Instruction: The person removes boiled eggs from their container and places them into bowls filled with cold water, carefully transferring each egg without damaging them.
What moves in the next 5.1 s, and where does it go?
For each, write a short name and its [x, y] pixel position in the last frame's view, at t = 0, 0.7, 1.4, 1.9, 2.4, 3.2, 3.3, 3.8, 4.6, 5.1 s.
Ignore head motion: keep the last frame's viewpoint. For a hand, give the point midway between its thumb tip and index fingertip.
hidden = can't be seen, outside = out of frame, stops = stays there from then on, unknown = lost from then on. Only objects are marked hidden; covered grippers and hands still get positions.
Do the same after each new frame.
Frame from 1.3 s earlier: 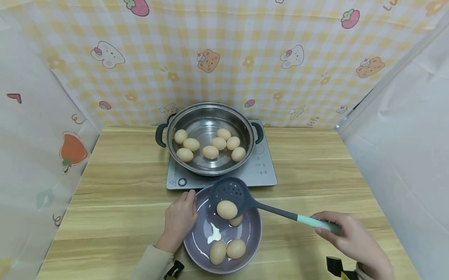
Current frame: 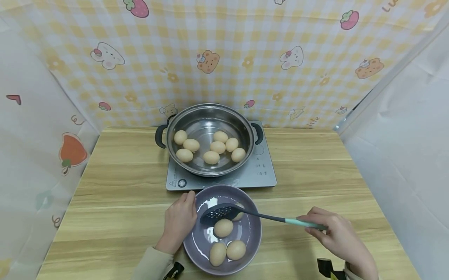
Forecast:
gray slotted spoon with mint handle: [262, 216] [264, 205] [256, 161] [249, 167] [244, 172] [241, 168] [240, 168] [238, 168] [255, 168] [264, 180]
light brown egg: [223, 228] [231, 221] stops
light brown egg: [211, 157] [211, 157] [211, 157] [211, 157] [211, 165] [206, 163] [206, 164] [203, 162] [216, 153] [223, 165]
right hand: [300, 228] [306, 221] [291, 188] [283, 188] [279, 191] [275, 188] [274, 190] [273, 188] [290, 191] [304, 204]

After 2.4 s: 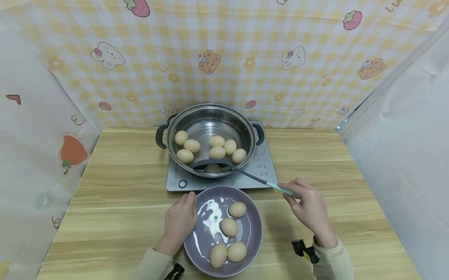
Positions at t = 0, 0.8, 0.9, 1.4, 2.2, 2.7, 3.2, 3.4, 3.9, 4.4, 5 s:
gray slotted spoon with mint handle: [245, 173] [242, 170] [241, 169] [239, 169] [256, 169] [266, 181] [266, 201] [266, 208] [264, 219] stops
light brown egg: [213, 168] [208, 166] [207, 166] [204, 164] [218, 155] [224, 167] [221, 197] [221, 208] [220, 226] [219, 229] [223, 234]
right hand: [280, 192] [277, 190] [276, 191] [274, 190] [291, 193] [306, 206] [312, 223] [312, 229] [305, 234] stops

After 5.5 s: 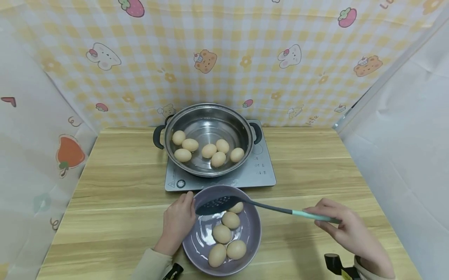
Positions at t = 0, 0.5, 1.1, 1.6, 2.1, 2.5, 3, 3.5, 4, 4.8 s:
gray slotted spoon with mint handle: [265, 206] [264, 160] [254, 163] [251, 169] [246, 168] [239, 167] [234, 168] [236, 169] [246, 165] [265, 190]
light brown egg: [218, 159] [218, 159] [218, 159] [215, 167] [212, 167] [202, 165] [197, 163] [199, 159] [205, 153] [217, 182]
right hand: [309, 220] [304, 185] [292, 178] [288, 182] [281, 183] [273, 183] [269, 186] [270, 185] [282, 185] [310, 212]

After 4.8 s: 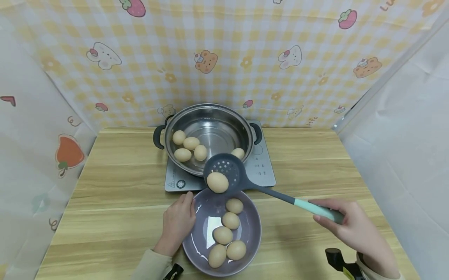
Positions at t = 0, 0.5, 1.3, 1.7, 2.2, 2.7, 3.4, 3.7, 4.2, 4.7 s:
gray slotted spoon with mint handle: [266, 191] [268, 210] [262, 211] [261, 209] [261, 206] [263, 174] [253, 166] [251, 168] [243, 170] [241, 168]
light brown egg: [217, 182] [220, 209] [218, 219] [220, 222] [216, 218] stops
light brown egg: [220, 166] [220, 166] [220, 166] [220, 166] [220, 166] [220, 166] [220, 166] [220, 166] [213, 169] [209, 167]
right hand: [310, 212] [312, 226] [301, 224] [301, 222] [303, 220] [305, 201] [289, 183] [287, 184] [279, 188] [277, 190]

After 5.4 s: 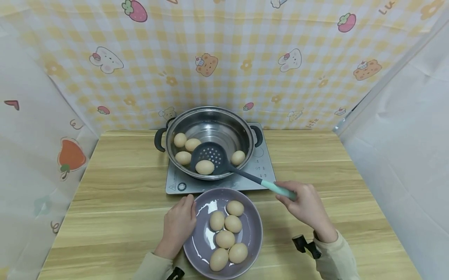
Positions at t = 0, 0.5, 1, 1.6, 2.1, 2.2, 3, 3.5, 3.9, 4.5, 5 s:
gray slotted spoon with mint handle: [239, 172] [243, 173] [254, 176] [269, 185] [278, 198] [278, 201] [283, 217] [284, 216] [286, 208] [275, 156] [262, 152]
light brown egg: [205, 167] [209, 165] [216, 168] [226, 178] [232, 194] [233, 199] [243, 228] [246, 233] [240, 233] stops
right hand: [274, 192] [279, 192] [292, 197] [310, 205] [323, 218] [324, 220] [328, 229] [328, 227] [327, 219] [315, 174] [302, 163]

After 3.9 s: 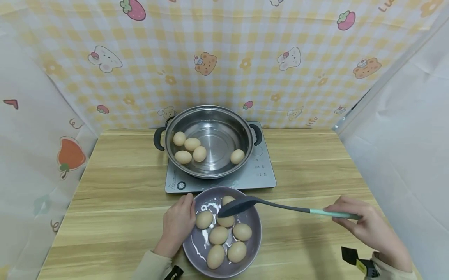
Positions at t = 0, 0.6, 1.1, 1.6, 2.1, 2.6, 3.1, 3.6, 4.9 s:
gray slotted spoon with mint handle: [286, 207] [274, 155] [261, 151] [258, 159] [251, 167] [242, 167] [241, 168] [240, 169] [265, 183]
light brown egg: [237, 156] [237, 156] [237, 156] [232, 160] [219, 167] [211, 168] [209, 166] [202, 164] [220, 176]
right hand: [326, 217] [314, 173] [301, 162] [299, 166] [287, 175] [277, 180] [276, 182] [274, 184] [307, 201]

